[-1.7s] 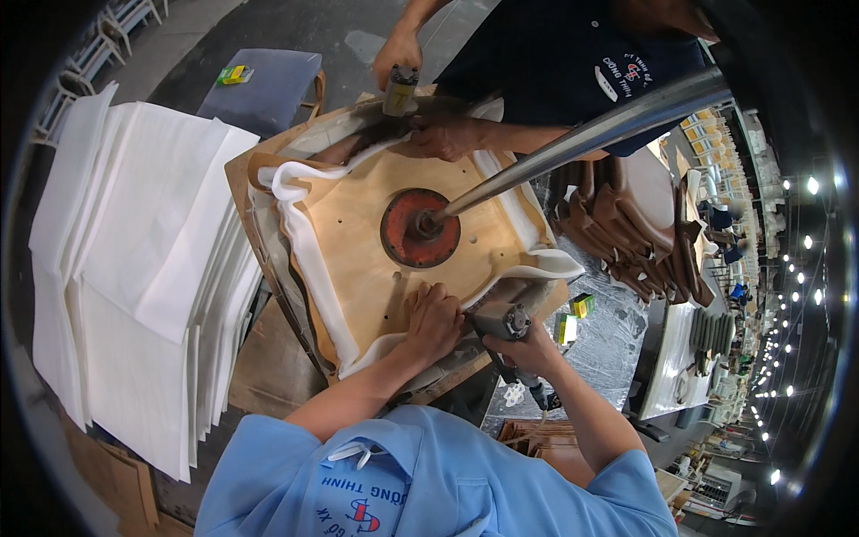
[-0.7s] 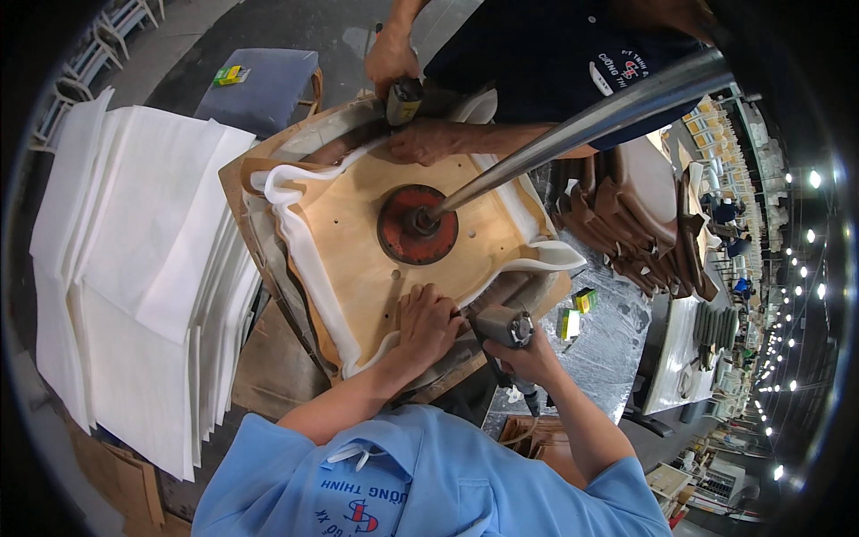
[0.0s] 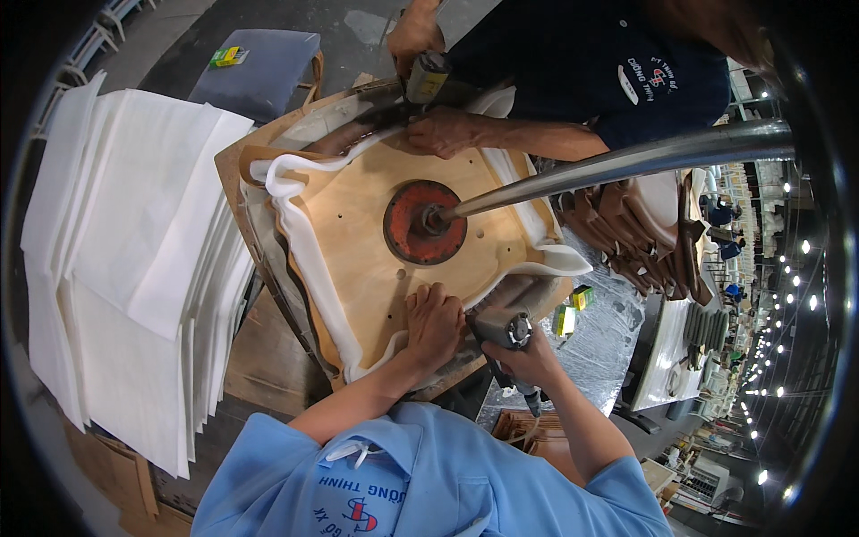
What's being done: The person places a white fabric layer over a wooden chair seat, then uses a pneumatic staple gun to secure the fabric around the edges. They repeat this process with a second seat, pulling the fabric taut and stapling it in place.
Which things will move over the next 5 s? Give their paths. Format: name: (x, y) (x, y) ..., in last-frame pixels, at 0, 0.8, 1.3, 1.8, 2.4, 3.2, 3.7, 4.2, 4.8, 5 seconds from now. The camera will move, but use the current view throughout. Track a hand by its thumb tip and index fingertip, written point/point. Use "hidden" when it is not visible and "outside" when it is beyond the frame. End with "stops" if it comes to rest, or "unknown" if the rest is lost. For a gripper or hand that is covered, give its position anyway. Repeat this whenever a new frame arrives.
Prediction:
grey pneumatic staple gun: (502, 330) (501, 333) (493, 330) (498, 333) (506, 370) (497, 435) (477, 439) (434, 428) (454, 405) (460, 401)
wooden chair seat with white padding and brown cover: (413, 239) (413, 239) (413, 239) (413, 239) (413, 239) (404, 225) (413, 233) (419, 240) (400, 221) (398, 226)
left hand: (460, 317)/(458, 314) (459, 306)/(455, 306) (460, 306)/(458, 304) (414, 328)/(416, 318) (433, 374)/(437, 354) (331, 312)/(325, 285) (386, 392)/(396, 356) (367, 354)/(379, 334) (315, 324)/(312, 312) (316, 332)/(312, 322)
right hand: (485, 348)/(488, 317) (483, 351)/(487, 325) (473, 346)/(479, 323) (478, 352)/(481, 325) (483, 382)/(503, 346) (476, 442)/(497, 416) (453, 441)/(482, 419) (410, 431)/(441, 403) (433, 404)/(464, 380) (439, 403)/(470, 378)

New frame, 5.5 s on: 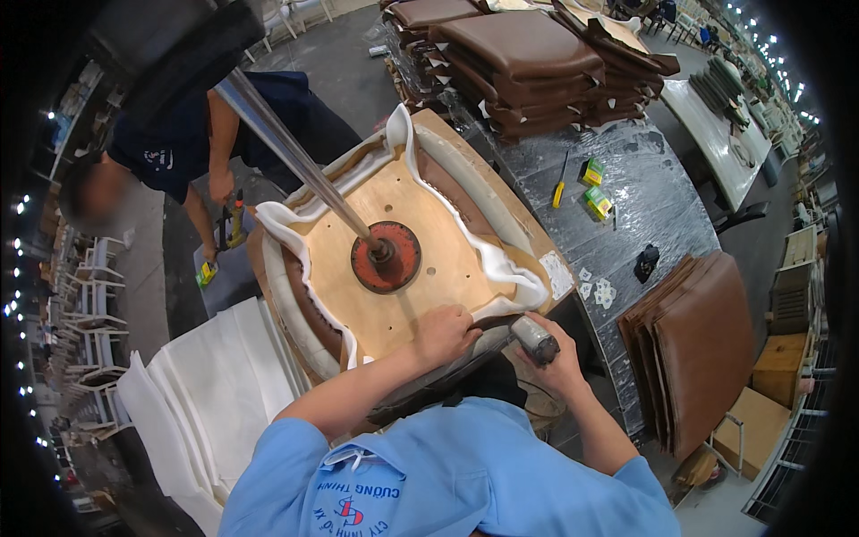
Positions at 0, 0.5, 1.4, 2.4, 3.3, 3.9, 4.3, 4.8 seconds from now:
grey pneumatic staple gun: (534, 340) (538, 333) (549, 322) (518, 289) (515, 288) (506, 280) (506, 286) (510, 310)
left hand: (478, 332)/(464, 329) (483, 326)/(470, 326) (492, 330)/(479, 326) (491, 307)/(485, 310) (488, 304)/(482, 308) (487, 300)/(482, 303) (481, 296)/(477, 301) (453, 360)/(437, 346)
right hand: (518, 352)/(528, 315) (525, 343)/(534, 306) (533, 338)/(537, 305) (504, 311)/(511, 301) (503, 307)/(509, 301) (493, 299)/(501, 295) (494, 306)/(500, 297) (495, 329)/(498, 296)

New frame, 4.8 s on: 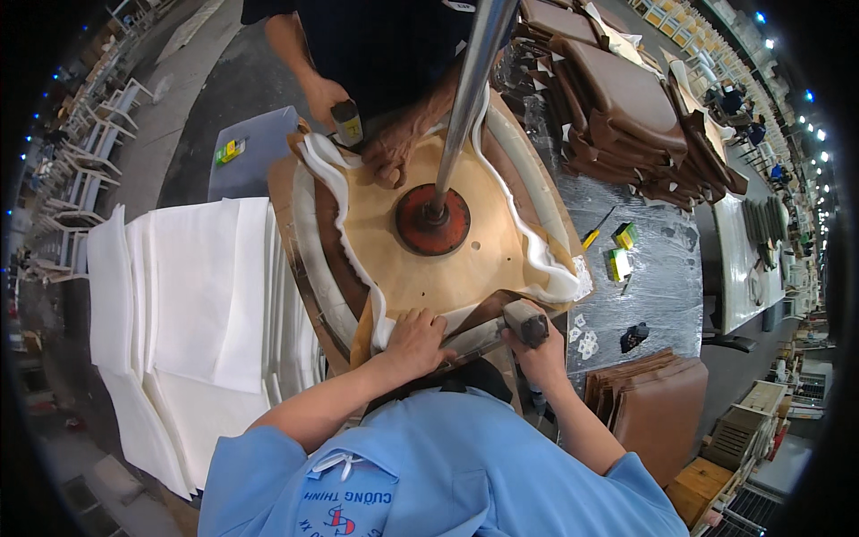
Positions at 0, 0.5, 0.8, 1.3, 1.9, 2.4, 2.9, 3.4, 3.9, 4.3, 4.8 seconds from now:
grey pneumatic staple gun: (525, 322) (521, 321) (521, 323) (527, 318) (497, 327) (486, 319) (497, 326) (537, 314) (527, 296) stops
left hand: (449, 343)/(440, 324) (443, 338)/(435, 328) (448, 340)/(440, 330) (457, 339)/(445, 336) (460, 324)/(449, 325) (455, 329)/(452, 325) (459, 324)/(451, 319) (499, 310)/(488, 302) (497, 301)/(493, 295) (496, 300)/(495, 294) (494, 305)/(488, 297)
right hand: (505, 333)/(519, 304) (502, 333)/(518, 302) (504, 333)/(518, 302) (508, 331)/(522, 300) (474, 341)/(481, 330) (465, 332)/(475, 333) (473, 338)/(483, 329) (516, 327)/(522, 319) (511, 314)/(517, 308) (510, 307)/(518, 309) (509, 308)/(517, 298)

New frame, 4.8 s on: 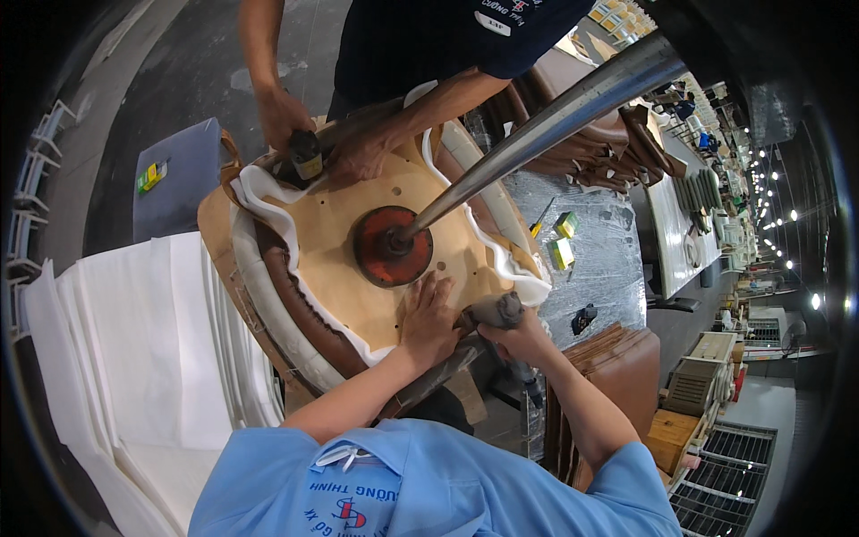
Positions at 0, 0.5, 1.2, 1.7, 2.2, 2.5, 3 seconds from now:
grey pneumatic staple gun: (494, 311) (489, 314) (488, 315) (488, 317) (489, 315) (483, 324) (481, 325)
left hand: (460, 322)/(452, 315) (458, 322)/(452, 316) (460, 321)/(452, 316) (454, 324)/(447, 320) (448, 326)/(442, 320) (449, 326)/(443, 324) (442, 329)/(438, 324)
right hand: (481, 328)/(486, 315) (476, 331)/(478, 323) (474, 333)/(479, 319) (475, 337)/(477, 325) (473, 334)/(476, 321) (468, 345)/(470, 331) (465, 344)/(469, 331)

